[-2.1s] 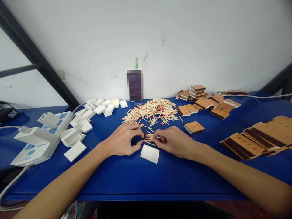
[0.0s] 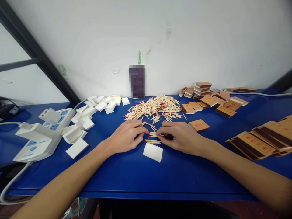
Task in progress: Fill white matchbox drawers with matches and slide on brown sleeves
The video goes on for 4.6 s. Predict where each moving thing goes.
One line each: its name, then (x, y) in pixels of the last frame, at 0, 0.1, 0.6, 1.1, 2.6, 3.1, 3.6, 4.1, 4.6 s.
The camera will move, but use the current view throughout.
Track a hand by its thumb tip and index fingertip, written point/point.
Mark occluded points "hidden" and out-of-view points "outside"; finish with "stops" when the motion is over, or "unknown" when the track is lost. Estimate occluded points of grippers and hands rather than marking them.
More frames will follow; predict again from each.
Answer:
left hand: (144, 133)/(148, 134) (143, 133)/(148, 134) (143, 133)/(148, 134) (143, 132)/(148, 133) (137, 128)/(142, 128) (140, 128)/(140, 129) (142, 123)/(143, 124) (146, 126)/(150, 124) (144, 133)/(149, 131)
right hand: (160, 135)/(158, 138) (159, 135)/(157, 137) (160, 132)/(157, 133) (160, 135)/(155, 136) (154, 129)/(153, 129) (157, 130)/(155, 132) (158, 130)/(156, 133) (161, 131)/(158, 130) (159, 132)/(158, 134)

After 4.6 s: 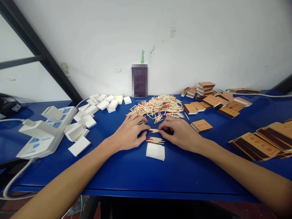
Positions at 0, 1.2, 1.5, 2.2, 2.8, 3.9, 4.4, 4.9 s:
left hand: (146, 132)/(151, 130) (137, 124)/(141, 121) (140, 125)/(139, 124) (141, 125)/(140, 126) (144, 128)/(145, 129) (138, 124)/(137, 125) (136, 116)/(143, 107) (141, 124)/(152, 119)
right hand: (161, 131)/(160, 133) (159, 131)/(158, 132) (160, 130)/(158, 130) (151, 124)/(149, 126) (163, 120)/(161, 121) (146, 126)/(144, 126) (154, 126)/(152, 128) (158, 126)/(155, 128)

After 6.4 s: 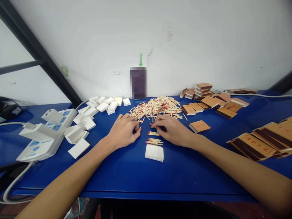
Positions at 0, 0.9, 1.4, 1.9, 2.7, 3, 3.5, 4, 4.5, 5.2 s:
few red-tipped matches: hidden hidden hidden hidden hidden (153, 123) (152, 123) (152, 125) (152, 129) (153, 129)
left hand: (140, 129)/(135, 132) (142, 128)/(142, 129) (150, 128)/(148, 129) (137, 122)/(141, 119) (141, 128)/(144, 125) (142, 128)/(146, 124) (148, 133)/(152, 128) (145, 129)/(145, 127) (144, 129)/(148, 127) (144, 131)/(149, 131)
right hand: (156, 127)/(151, 129) (157, 127)/(154, 128) (154, 125)/(151, 128) (157, 132)/(154, 136) (161, 124)/(153, 124) (157, 128)/(152, 128) (157, 124)/(152, 124) (161, 123)/(155, 125) (157, 127)/(153, 129) (158, 131)/(153, 129)

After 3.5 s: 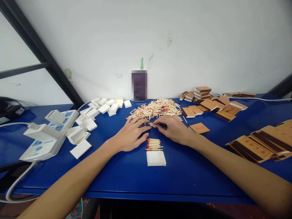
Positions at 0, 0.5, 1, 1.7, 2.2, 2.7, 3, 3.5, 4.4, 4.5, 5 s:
few red-tipped matches: (152, 125) (152, 126) (153, 131) (154, 131) (153, 131) (153, 131) (153, 131) (153, 131) (154, 127) stops
left hand: (149, 134)/(153, 130) (146, 130)/(146, 129) (145, 131)/(148, 129) (145, 133)/(149, 132) (145, 133)/(149, 132) (145, 134)/(150, 133) (145, 134)/(150, 133) (146, 134)/(152, 131) (142, 130)/(145, 130) (142, 131)/(144, 131) (142, 128)/(148, 126)
right hand: (157, 125)/(152, 126) (161, 125)/(155, 127) (157, 129)/(153, 131) (159, 132)/(153, 131) (158, 134)/(153, 132) (158, 133)/(153, 131) (158, 134)/(153, 132) (157, 132)/(155, 132) (169, 129)/(173, 131) stops

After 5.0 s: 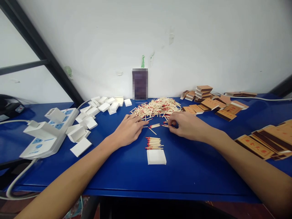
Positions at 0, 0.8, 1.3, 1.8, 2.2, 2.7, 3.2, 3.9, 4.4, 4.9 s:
few red-tipped matches: (155, 126) (155, 131) (152, 133) hidden hidden hidden hidden hidden hidden hidden
left hand: (142, 126)/(148, 124) (140, 129)/(148, 127) (145, 126)/(147, 128) (144, 131)/(150, 133) (143, 131)/(150, 134) (143, 124)/(145, 122) (147, 119)/(146, 120) (146, 121)/(148, 122) (141, 133)/(142, 133) (136, 124)/(135, 123)
right hand: (170, 126)/(172, 128) (158, 128)/(158, 130) (153, 131)/(153, 132) (154, 129)/(153, 130) (154, 129)/(154, 131) (154, 129)/(154, 131) (153, 125)/(152, 124) (154, 124)/(152, 126) (154, 132)/(150, 133) (169, 118)/(167, 120)

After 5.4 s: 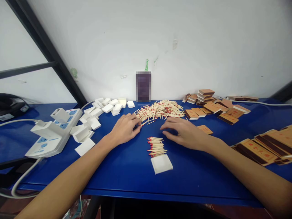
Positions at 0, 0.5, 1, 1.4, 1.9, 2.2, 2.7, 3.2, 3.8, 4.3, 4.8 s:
few red-tipped matches: hidden hidden (170, 124) (165, 124) (159, 127) (156, 126) (154, 127) (152, 125) (154, 125) (154, 125) (155, 129)
left hand: (141, 126)/(140, 127) (140, 126)/(140, 124) (138, 126)/(136, 128) (142, 129)/(138, 130) (141, 126)/(137, 128) (147, 128)/(143, 133) (143, 127)/(147, 126) (146, 127)/(150, 124) (151, 128)/(153, 127) (149, 127)/(151, 125) (145, 130)/(148, 131)
right hand: (165, 131)/(161, 131) (173, 125)/(170, 121) (172, 122)/(172, 124) (166, 125)/(167, 126) (160, 128)/(161, 131) (157, 126)/(158, 129) (157, 127)/(156, 129) (155, 125)/(155, 128) (153, 124)/(155, 128) (156, 125)/(154, 127) (156, 129)/(156, 130)

